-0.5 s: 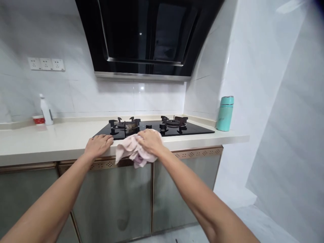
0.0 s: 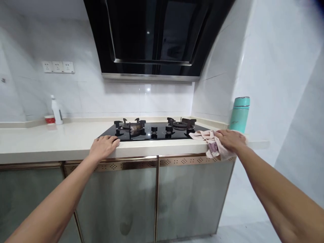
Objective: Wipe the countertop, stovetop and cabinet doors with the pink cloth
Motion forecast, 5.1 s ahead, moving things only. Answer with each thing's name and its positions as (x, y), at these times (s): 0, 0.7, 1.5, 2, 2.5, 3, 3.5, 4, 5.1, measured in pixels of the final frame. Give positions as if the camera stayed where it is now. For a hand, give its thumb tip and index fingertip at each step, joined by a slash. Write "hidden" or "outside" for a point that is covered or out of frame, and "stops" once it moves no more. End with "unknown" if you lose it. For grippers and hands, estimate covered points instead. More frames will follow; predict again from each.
pink cloth: (217, 144) (145, 146) (178, 147) (196, 147) (133, 150) (134, 151) (149, 148) (87, 154) (159, 153)
left hand: (118, 141)/(119, 138) (119, 137)/(118, 138) (119, 138)/(118, 139) (121, 137)/(118, 139) (117, 136)/(118, 135) (148, 155)/(141, 137) (165, 156)/(163, 141) (103, 151)/(98, 140) (169, 155)/(168, 142)
right hand: (215, 132)/(215, 133) (137, 140)/(139, 136) unknown

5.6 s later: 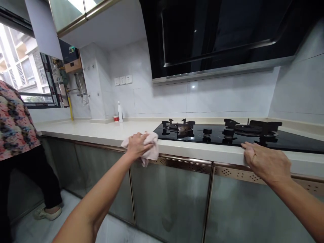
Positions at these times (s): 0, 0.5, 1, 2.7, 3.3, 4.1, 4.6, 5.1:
pink cloth: (144, 147) (125, 145) (204, 153) (150, 136) (201, 140) (207, 142) (262, 143) (257, 145)
left hand: (152, 143)/(148, 135) (134, 137)/(129, 134) (225, 156)/(214, 145) (160, 130)/(155, 126) (223, 139)/(212, 133) (182, 129)/(181, 135) (183, 132)/(184, 137) (184, 133)/(184, 137)
right hand: (249, 148)/(243, 146) (248, 146)/(242, 145) (247, 147)/(241, 144) (247, 145)/(242, 144) (247, 145)/(241, 144) (195, 136)/(193, 132) (252, 134)/(245, 138) unknown

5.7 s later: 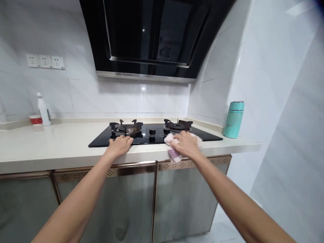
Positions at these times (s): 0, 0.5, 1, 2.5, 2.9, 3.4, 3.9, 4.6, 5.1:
pink cloth: (179, 145) (169, 146) hidden hidden (128, 175) (136, 176) (134, 181) (127, 181) (145, 180)
left hand: (132, 139)/(131, 143) (129, 139)/(131, 140) (131, 139)/(131, 140) (145, 196)/(141, 184) (132, 198)/(118, 186) (152, 175)/(138, 166) (145, 184)/(141, 173) (139, 185)/(136, 174) (153, 186)/(154, 174)
right hand: (170, 140)/(172, 140) (164, 143)/(164, 142) unknown

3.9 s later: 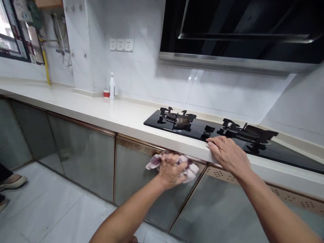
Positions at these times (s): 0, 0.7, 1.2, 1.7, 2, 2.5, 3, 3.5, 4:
pink cloth: (175, 167) (168, 164) (188, 171) (123, 148) (164, 164) (169, 198) (153, 161) (176, 200) (154, 164)
left hand: (185, 175)/(185, 163) (180, 173)/(180, 161) (196, 181)/(200, 170) (129, 153)/(127, 143) (174, 171)/(171, 159) (178, 205)/(183, 208) (157, 167)/(157, 158) (185, 208)/(190, 206) (158, 166)/(157, 158)

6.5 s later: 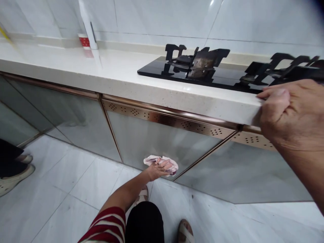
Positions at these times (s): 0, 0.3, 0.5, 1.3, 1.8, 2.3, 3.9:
pink cloth: (161, 164) (150, 162) (166, 163) (163, 130) (121, 136) (196, 161) (275, 152)
left hand: (167, 169)/(165, 169) (152, 159)/(150, 162) (168, 162)/(168, 164) (169, 139)/(174, 130) (123, 135)/(115, 131) (193, 155)/(179, 144) (220, 143)/(222, 128)
right hand: (276, 95)/(261, 93) (275, 94)/(261, 93) (275, 93)/(261, 93) (268, 94)/(257, 97) (267, 98)/(256, 97) (264, 92)/(255, 99) (240, 148)/(273, 137)

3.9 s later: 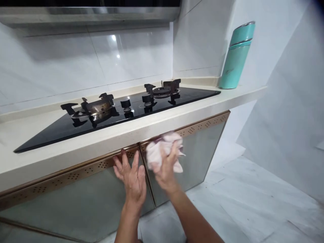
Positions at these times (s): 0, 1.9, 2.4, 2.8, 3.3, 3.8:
pink cloth: (165, 152) hidden hidden (169, 179) (156, 155) (125, 162)
left hand: (139, 165)/(136, 152) (145, 165)/(140, 152) (143, 170)/(139, 157) (138, 177)/(137, 161) (136, 176)/(134, 162) (103, 180)/(89, 171)

